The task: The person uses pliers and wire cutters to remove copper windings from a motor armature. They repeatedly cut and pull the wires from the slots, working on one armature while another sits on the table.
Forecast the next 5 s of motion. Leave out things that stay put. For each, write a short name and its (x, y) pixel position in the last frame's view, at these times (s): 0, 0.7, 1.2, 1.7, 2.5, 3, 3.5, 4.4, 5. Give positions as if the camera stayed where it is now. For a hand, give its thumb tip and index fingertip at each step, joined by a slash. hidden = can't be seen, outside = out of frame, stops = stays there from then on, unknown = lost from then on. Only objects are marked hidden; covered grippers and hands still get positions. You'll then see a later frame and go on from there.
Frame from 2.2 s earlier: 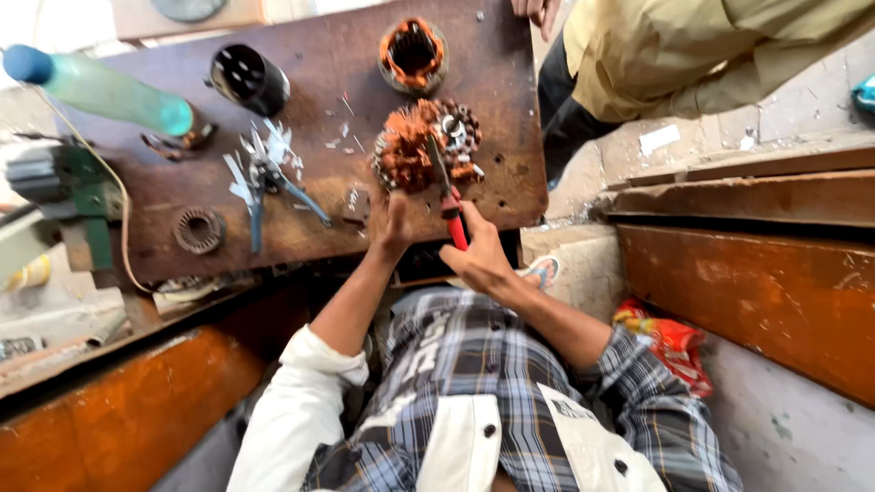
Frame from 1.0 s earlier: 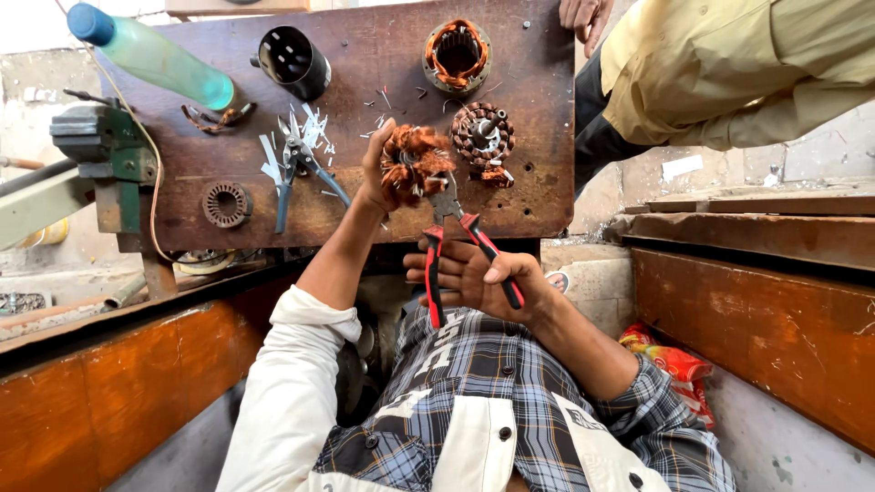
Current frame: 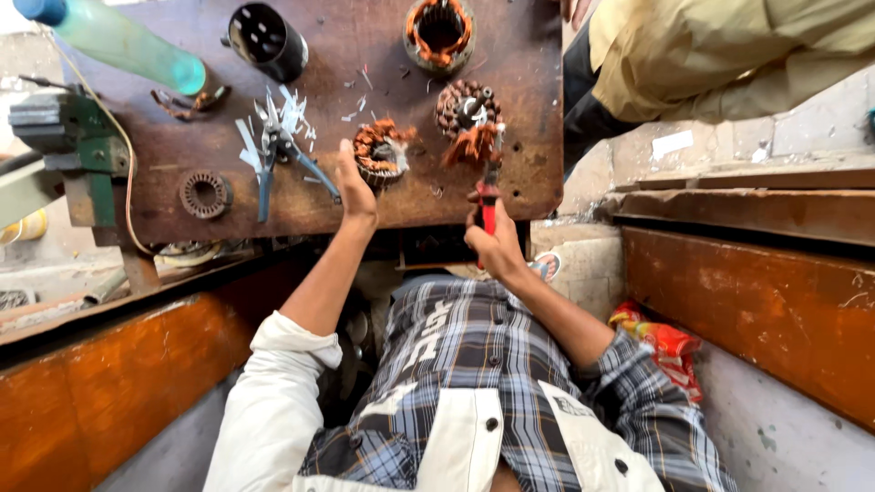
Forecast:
red and black handled pliers: (488, 197) (454, 220) (463, 220) (459, 216) (464, 218) (473, 214) (473, 199) (460, 212) (455, 201)
slotted motor armature with cut copper windings: (380, 153) (388, 176) (412, 167) (419, 166) (419, 172) (407, 141) (402, 137) (404, 163) (390, 136)
clump of copper wire: (472, 144) (454, 149) hidden hidden hidden hidden hidden hidden hidden
left hand: (340, 143)/(369, 138) (355, 162)/(380, 152) (383, 133)/(396, 131) (414, 132)/(414, 170) (402, 140)/(426, 155) (407, 146)/(391, 138) (420, 157)/(387, 138) (404, 165)/(389, 161) (371, 126)/(370, 132)
right hand: (471, 233)/(468, 202) (459, 254)/(433, 226) (474, 268)/(471, 207) (473, 258)/(468, 206) (468, 265)/(464, 208) (481, 257)/(492, 189) (481, 242)/(499, 179) (464, 240)/(439, 221) (454, 237)/(447, 220)

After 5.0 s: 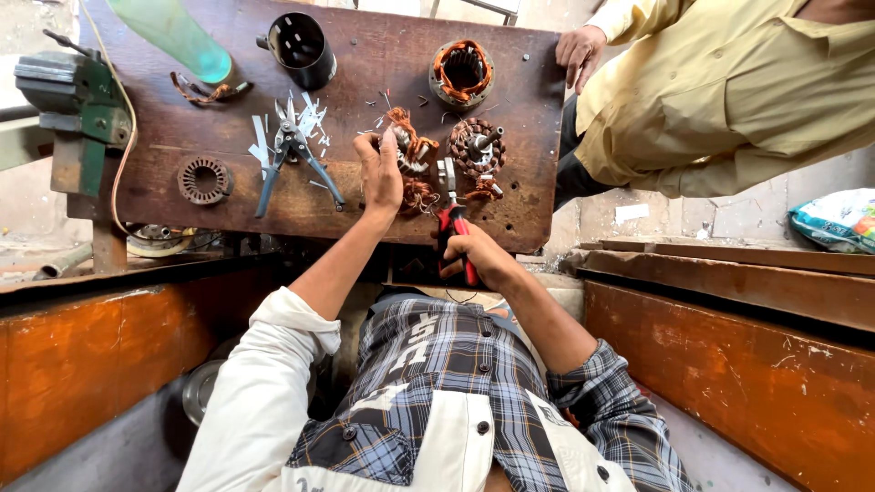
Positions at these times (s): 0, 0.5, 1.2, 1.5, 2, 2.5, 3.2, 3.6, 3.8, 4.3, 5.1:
red and black handled pliers: (453, 216) (443, 209) (449, 215) (448, 221) (436, 206) (445, 200) (460, 205) (455, 202) (459, 206) (450, 212) (432, 217)
slotted motor armature with cut copper windings: (401, 145) (409, 140) (397, 150) (392, 150) (400, 145) (409, 151) (407, 141) (410, 153) (414, 158) (421, 157) (418, 136)
left hand: (385, 132)/(381, 138) (417, 144)/(399, 131) (390, 134)/(379, 137) (385, 123)/(373, 128) (394, 121)/(382, 124) (381, 125)/(390, 130) (386, 116)/(406, 117) (409, 124)/(423, 145) (420, 134)/(436, 155) (408, 131)/(432, 143) (404, 134)/(415, 113)
right hand: (447, 250)/(441, 233) (440, 246)/(448, 211) (453, 249)/(429, 218) (446, 248)/(434, 236) (434, 245)/(441, 212) (456, 234)/(429, 199) (460, 243)/(463, 206) (467, 235)/(476, 178) (464, 233)/(462, 198) (438, 253)/(437, 225) (456, 256)/(394, 223)

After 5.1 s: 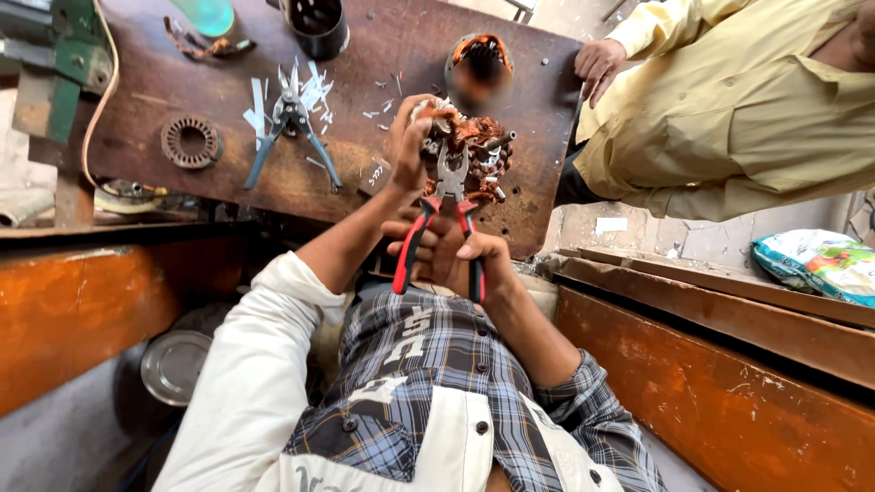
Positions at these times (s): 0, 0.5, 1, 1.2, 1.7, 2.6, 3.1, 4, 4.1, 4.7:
red and black handled pliers: (447, 213) (445, 209) (469, 200) (494, 191) (441, 214) (441, 213) (443, 198) (450, 211) (447, 217) (438, 207)
slotted motor armature with cut copper windings: (436, 126) (442, 113) (436, 135) (431, 146) (409, 137) (439, 143) (416, 122) (416, 123) (416, 129) (409, 116)
left hand: (422, 122)/(436, 102) (424, 122)/(440, 89) (441, 129)/(429, 114) (432, 130)/(424, 120) (390, 112)/(398, 115) (428, 117)/(454, 125) (418, 114)/(415, 103) (410, 110)/(415, 100) (417, 116)/(421, 103) (406, 106)/(422, 88)
right hand: (469, 257)/(404, 213) (462, 259)/(397, 218) (455, 229)/(459, 212) (474, 214)/(481, 198) (440, 248)/(418, 222) (455, 259)/(397, 220) (438, 217)/(442, 202) (445, 246)/(435, 223) (444, 248)/(438, 233) (437, 251)/(425, 233)

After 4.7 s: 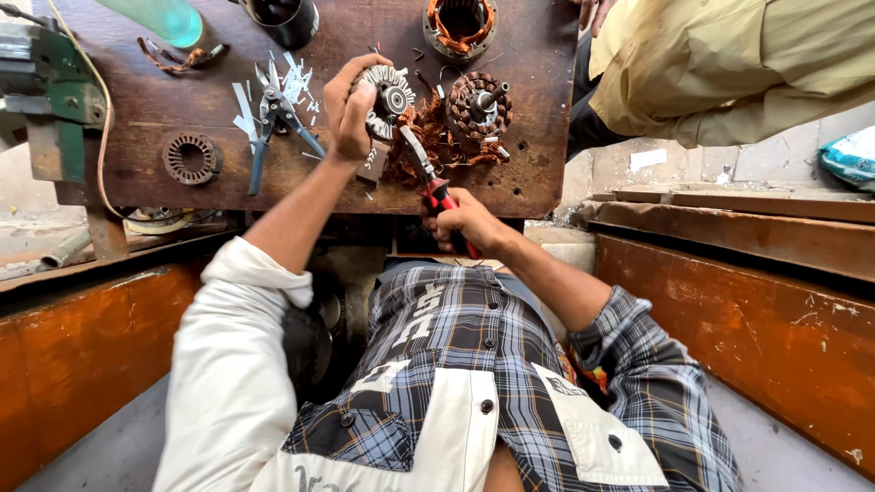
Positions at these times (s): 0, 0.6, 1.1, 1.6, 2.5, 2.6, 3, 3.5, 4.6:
red and black handled pliers: (433, 189) (449, 192) (440, 213) (461, 220) (459, 194) (456, 190) (456, 224) (464, 183) (447, 212)
slotted motor armature with cut copper windings: (384, 101) (408, 113) (398, 113) (425, 129) (413, 121) (411, 118) (419, 142) (417, 119) (389, 107)
left hand: (376, 92)/(393, 69) (384, 105)/(404, 84) (370, 90)/(412, 82) (423, 119)/(457, 106) (394, 100)/(410, 100) (396, 101)/(415, 98) (399, 120)/(445, 115) (399, 106)/(411, 87) (360, 83)/(404, 75)
right hand: (439, 233)/(426, 217) (445, 234)/(431, 215) (452, 251)/(421, 212) (488, 258)/(434, 233) (459, 219)/(462, 175) (458, 227)/(457, 177) (480, 257)/(418, 235) (459, 203)/(462, 180) (456, 245)/(425, 225)

